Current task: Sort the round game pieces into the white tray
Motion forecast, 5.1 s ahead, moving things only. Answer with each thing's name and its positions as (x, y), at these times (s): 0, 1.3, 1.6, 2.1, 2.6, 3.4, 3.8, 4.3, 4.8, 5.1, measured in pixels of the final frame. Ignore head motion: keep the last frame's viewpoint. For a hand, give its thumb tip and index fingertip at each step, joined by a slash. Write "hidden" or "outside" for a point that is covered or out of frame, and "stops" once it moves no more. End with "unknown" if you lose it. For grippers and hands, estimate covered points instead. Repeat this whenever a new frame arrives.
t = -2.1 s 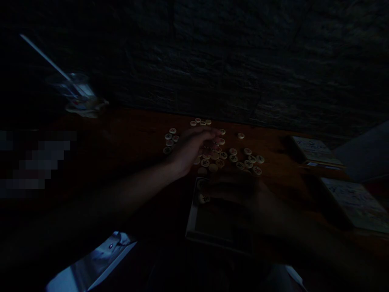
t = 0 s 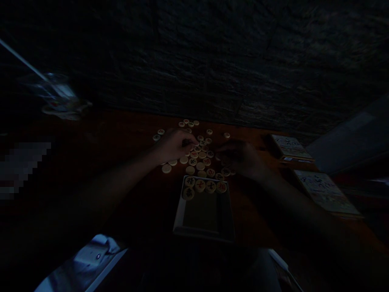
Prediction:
left hand: (195, 149)/(200, 148) (195, 152)/(202, 150) (193, 149)/(201, 148) (195, 146)/(201, 146) (196, 145)/(201, 147) (213, 154)/(214, 155) (212, 156)/(213, 158) (215, 152)/(215, 146) (218, 156)/(216, 151) (216, 150)/(216, 149)
right hand: (220, 158)/(215, 157) (215, 159)/(211, 158) (224, 151)/(219, 150) (229, 150)/(224, 146) (221, 152)/(219, 153) (212, 152)/(214, 149) (212, 152)/(214, 153) (214, 151)/(213, 151) (213, 151)/(214, 155) (213, 153)/(212, 151)

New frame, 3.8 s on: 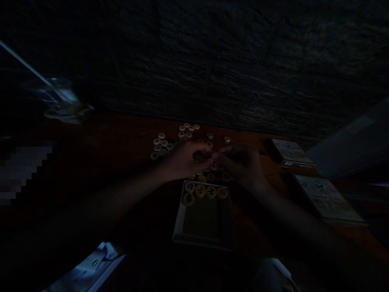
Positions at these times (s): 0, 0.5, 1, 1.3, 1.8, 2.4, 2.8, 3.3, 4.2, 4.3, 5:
left hand: (213, 158)/(214, 161) (216, 155)/(216, 149) (219, 159)/(217, 154) (217, 152)/(217, 151) (216, 163)/(219, 154) (214, 162)/(218, 148) (220, 151)/(217, 158) (221, 153)/(218, 160) (221, 155)/(219, 160) (221, 156)/(220, 159) (220, 152)/(219, 149)
right hand: (213, 155)/(215, 155) (215, 153)/(214, 153) (215, 153)/(215, 157) (214, 156)/(213, 153) (213, 154)/(215, 160) (214, 153)/(209, 154) (216, 160)/(213, 146) (216, 162)/(211, 147) (216, 162)/(211, 149) (216, 162)/(212, 150) (216, 159)/(214, 148)

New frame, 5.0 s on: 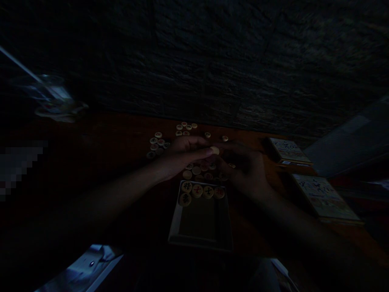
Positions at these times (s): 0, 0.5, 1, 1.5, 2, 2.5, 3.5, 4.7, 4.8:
left hand: (216, 152)/(215, 149) (217, 163)/(218, 155) (215, 156)/(218, 150) (215, 153)/(218, 152) (219, 162)/(222, 156) (218, 153)/(218, 150) (215, 155)/(209, 148) (201, 140)/(203, 147) (201, 140)/(203, 147)
right hand: (213, 158)/(211, 147) (213, 154)/(214, 151) (214, 155)/(216, 150) (212, 155)/(215, 151) (213, 155)/(217, 153) (219, 158)/(214, 152) (214, 159)/(212, 153) (206, 205)/(191, 212) (205, 204)/(190, 211)

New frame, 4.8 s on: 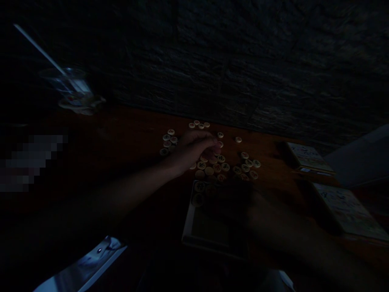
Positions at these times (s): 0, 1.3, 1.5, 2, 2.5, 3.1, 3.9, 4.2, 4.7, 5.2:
round wooden game piece with red character: (238, 140) (238, 140) (238, 140) (239, 140) (239, 146) (230, 150) (231, 151) (233, 155) (230, 150) (233, 153)
left hand: (218, 140)/(220, 148) (197, 130)/(200, 132) (194, 129)/(197, 130) (198, 132)/(202, 134) (211, 140)/(213, 142) (229, 156)/(227, 151) (230, 155)/(232, 150) (232, 163)/(234, 154) (232, 153)/(229, 149) (233, 163)/(232, 149)
right hand: (218, 207)/(203, 212) (257, 148)/(253, 147) (256, 148)/(250, 146) (241, 143)/(235, 143) (236, 145)/(235, 144) (227, 153)/(224, 150) (227, 153)/(226, 153) (227, 153)/(228, 157) (228, 152)/(222, 153) (228, 153)/(227, 154)

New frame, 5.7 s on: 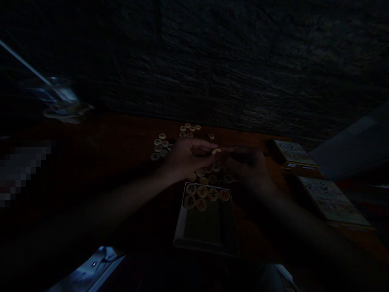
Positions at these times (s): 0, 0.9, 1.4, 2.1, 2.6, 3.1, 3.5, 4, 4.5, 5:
left hand: (222, 159)/(220, 148) (218, 148)/(219, 144) (219, 147)/(221, 150) (223, 153)/(224, 161) (224, 156)/(225, 160) (225, 155)/(227, 161) (225, 160)/(226, 157) (222, 154)/(221, 144) (224, 161)/(224, 146) (223, 159)/(224, 146)
right hand: (216, 155)/(214, 152) (218, 153)/(215, 149) (219, 159)/(217, 149) (217, 162)/(214, 148) (217, 164)/(213, 151) (218, 164)/(215, 150) (219, 163)/(214, 152) (221, 157)/(219, 149) stops

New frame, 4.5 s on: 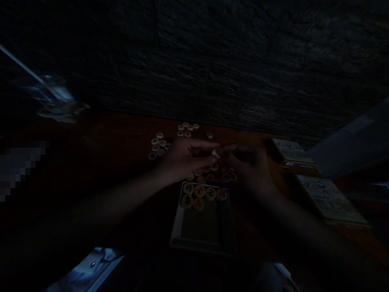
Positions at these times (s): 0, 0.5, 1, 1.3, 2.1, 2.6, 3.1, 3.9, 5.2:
round wooden game piece with red character: (216, 153) (218, 151) (218, 154) (217, 152) (217, 153) (218, 150) (216, 151) (198, 204) (198, 203)
left hand: (221, 160)/(221, 145) (220, 158)/(221, 145) (221, 162)/(223, 152) (220, 154)/(222, 147) (221, 161)/(221, 148) (221, 148)/(224, 146) (217, 147)/(221, 149) (204, 137)/(210, 144) (192, 130)/(199, 135)
right hand: (216, 152)/(217, 154) (216, 155)/(218, 151) (215, 157)/(218, 157) (215, 154)/(216, 154) (215, 154)/(216, 153) (219, 157)/(218, 150) (219, 161)/(215, 149) (204, 208)/(197, 205) (234, 146)/(233, 149)

